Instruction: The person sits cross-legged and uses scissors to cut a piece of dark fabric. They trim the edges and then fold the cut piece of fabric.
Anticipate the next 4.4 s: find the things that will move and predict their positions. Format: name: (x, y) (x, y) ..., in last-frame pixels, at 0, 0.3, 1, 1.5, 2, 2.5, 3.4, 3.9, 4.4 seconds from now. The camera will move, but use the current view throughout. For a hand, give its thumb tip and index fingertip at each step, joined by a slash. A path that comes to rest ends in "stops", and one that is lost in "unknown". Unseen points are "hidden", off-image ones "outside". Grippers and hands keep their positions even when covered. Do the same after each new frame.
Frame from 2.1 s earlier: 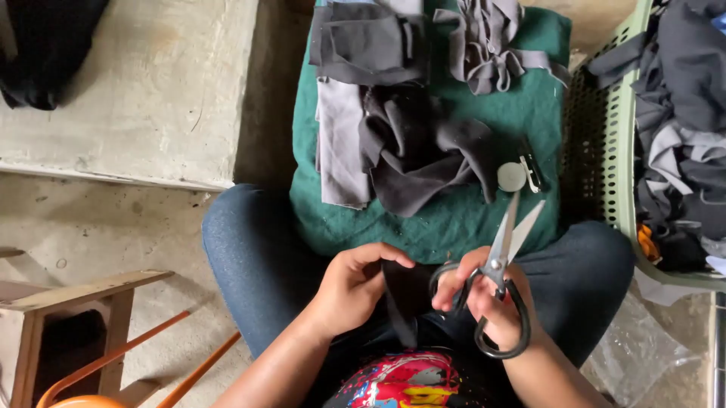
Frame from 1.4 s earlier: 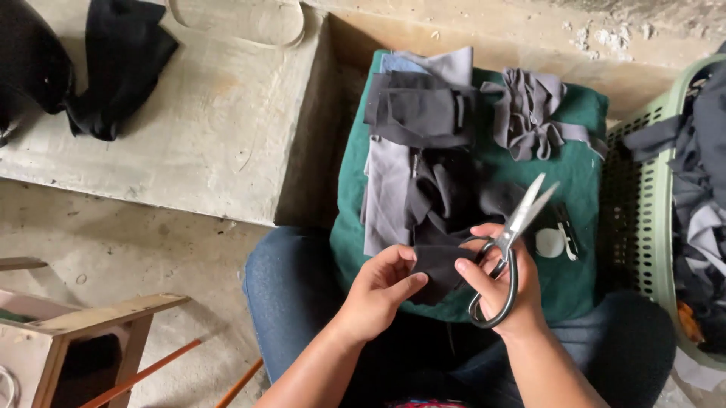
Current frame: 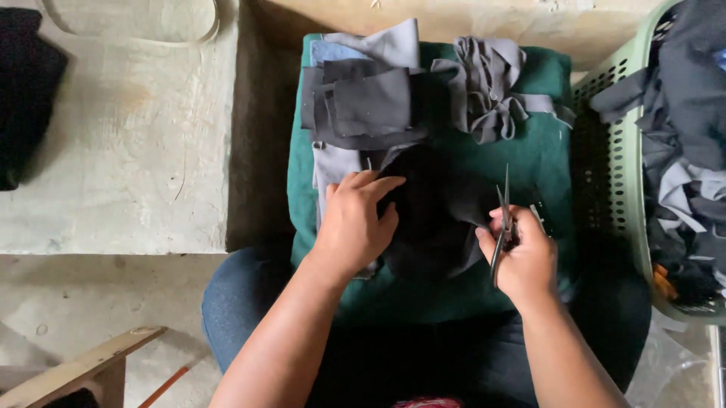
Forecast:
large black-handled scissors: (504, 227) (587, 265) (494, 325) (524, 307) (580, 339) outside (554, 326) (508, 347) (496, 368)
large dark fabric piece: (433, 215) (401, 231) (415, 296) (425, 284) (442, 287) (420, 335) (424, 299) (426, 303) (426, 310)
small white fabric scrap: hidden hidden hidden hidden hidden (442, 401) (530, 330) (578, 330) (578, 330)
left hand: (390, 209)/(401, 183) (348, 228)/(341, 213) outside (439, 388)/(446, 357) (422, 376)/(405, 328) (423, 341)/(427, 314) (390, 346)/(403, 350) outside/(457, 383) outside/(466, 379)
right hand: (480, 232)/(494, 215) (532, 272)/(559, 243) (468, 336)/(467, 326) (488, 322)/(502, 294) (518, 360)/(538, 323) outside (508, 324)/(525, 302) (470, 359)/(474, 334) (451, 393)/(468, 363)

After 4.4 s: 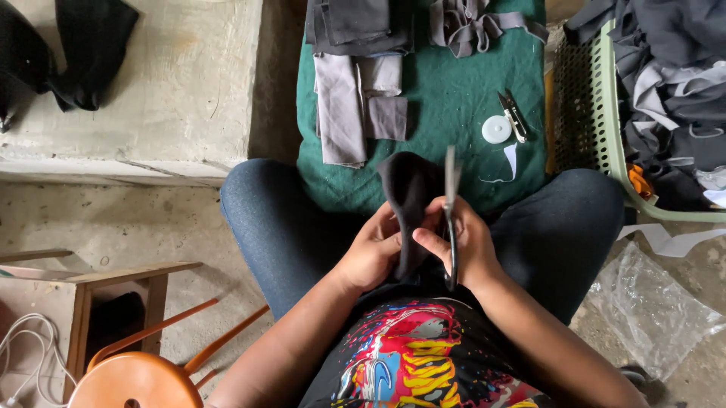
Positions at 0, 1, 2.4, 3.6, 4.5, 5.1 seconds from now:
large black-handled scissors: (450, 212) (528, 177) (463, 190) (457, 198) (466, 206) (489, 169)
large dark fabric piece: (408, 204) (433, 212) (394, 195) (391, 201) (405, 237) (422, 228)
left hand: (419, 233)/(419, 208) (399, 214)/(405, 197) (392, 244)/(402, 220) (380, 208)/(380, 178) (390, 207)/(388, 205) (416, 278)/(406, 279)
right hand: (412, 232)/(428, 212) (467, 198)/(495, 172) (436, 208)/(445, 196) (415, 224)/(432, 199) (432, 246)/(445, 212) (500, 173)/(459, 168)

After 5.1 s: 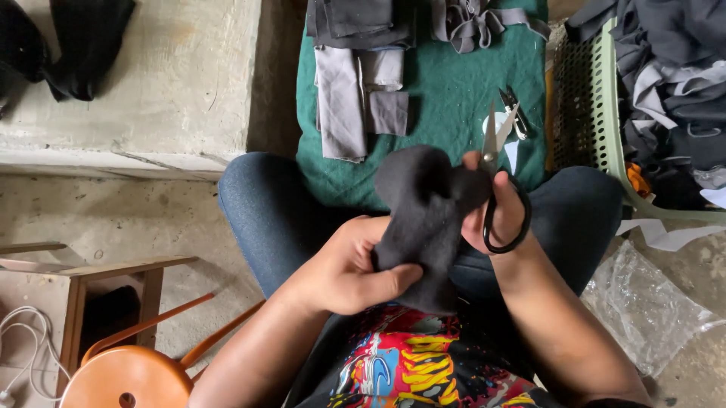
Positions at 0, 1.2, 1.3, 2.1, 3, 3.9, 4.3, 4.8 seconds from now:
large black-handled scissors: (491, 162) (487, 180) (488, 178) (464, 233) (456, 235) (475, 175) (548, 148) (478, 183)
large dark fabric piece: (424, 221) (401, 190) (399, 189) (356, 174) (372, 187) (398, 202) (411, 151) (414, 178)
left hand: (419, 270)/(409, 271) (386, 217)/(383, 189) (384, 220)/(382, 187) (345, 198)/(328, 142) (365, 227)/(364, 195) (370, 191)/(386, 193) (376, 170)/(393, 149) (390, 218)/(394, 199)
right hand: (502, 167)/(461, 161) (449, 203)/(460, 171) (454, 203)/(458, 167) (441, 211)/(451, 251) (431, 218)/(442, 252) (442, 194)/(455, 168) (481, 174)/(536, 111) (446, 202)/(463, 175)

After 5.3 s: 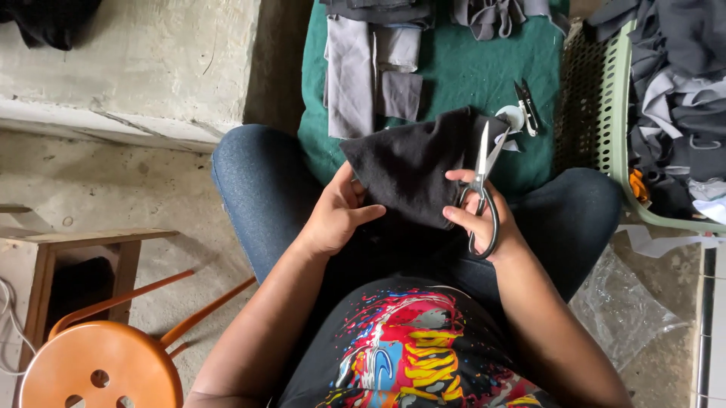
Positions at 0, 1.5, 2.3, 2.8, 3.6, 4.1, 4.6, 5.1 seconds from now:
large black-handled scissors: (479, 185) (458, 195) (434, 234) (440, 238) (432, 234) (430, 242) stops
large dark fabric piece: (415, 168) (404, 163) (396, 160) (396, 162) stops
left hand: (386, 207)/(373, 147) (377, 189)/(369, 187) (358, 187)/(350, 158) (375, 196)/(356, 157) (383, 201)/(363, 170) (381, 199)/(361, 172) (380, 200)/(360, 172) (373, 197)/(361, 169)
right hand: (451, 211)/(458, 174) (425, 220)/(430, 187) (454, 269)/(413, 230) (417, 240)/(425, 247) (428, 282)/(421, 251) (418, 288)/(423, 259) (417, 287)/(418, 255) (419, 284)/(427, 259)

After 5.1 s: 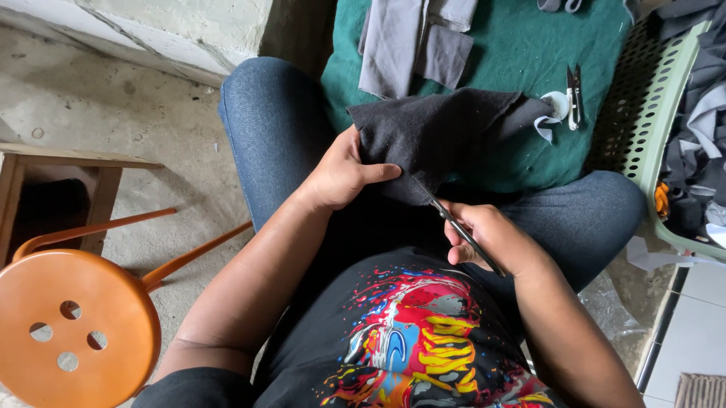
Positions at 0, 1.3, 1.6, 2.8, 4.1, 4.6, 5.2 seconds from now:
large black-handled scissors: (454, 224) (448, 217) (449, 219) (447, 219) (442, 215) (440, 213) (438, 207)
left hand: (404, 168)/(395, 133) (397, 164)/(394, 136) (398, 165)/(394, 136) (406, 188)/(400, 136) (411, 188)/(402, 139) (410, 189)/(403, 139) (407, 174)/(402, 139)
right hand: (438, 268)/(445, 243) (437, 260)/(433, 214) (435, 252)/(435, 217) (426, 256)/(442, 235) (417, 241)/(442, 227) (417, 236)/(443, 229) (419, 235)/(435, 219)

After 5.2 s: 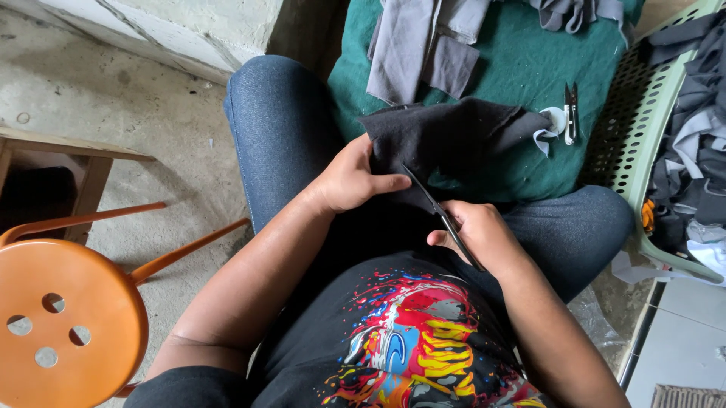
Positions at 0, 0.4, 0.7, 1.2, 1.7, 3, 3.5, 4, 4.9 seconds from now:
large black-handled scissors: (440, 212) (444, 212) (442, 211) (434, 205) (430, 204) (431, 205) (427, 202) stops
left hand: (413, 178)/(409, 144) (412, 177)/(409, 147) (413, 185)/(411, 148) (411, 189)/(409, 152) (413, 193)/(410, 152) (409, 196)/(410, 154) stops
right hand: (421, 238)/(436, 224) (431, 254)/(442, 230) (425, 252)/(440, 232) (420, 241)/(441, 230) (412, 240)/(436, 228) (419, 242)/(435, 231) (414, 234)/(436, 228) (413, 232)/(437, 228) (414, 239)/(438, 229)

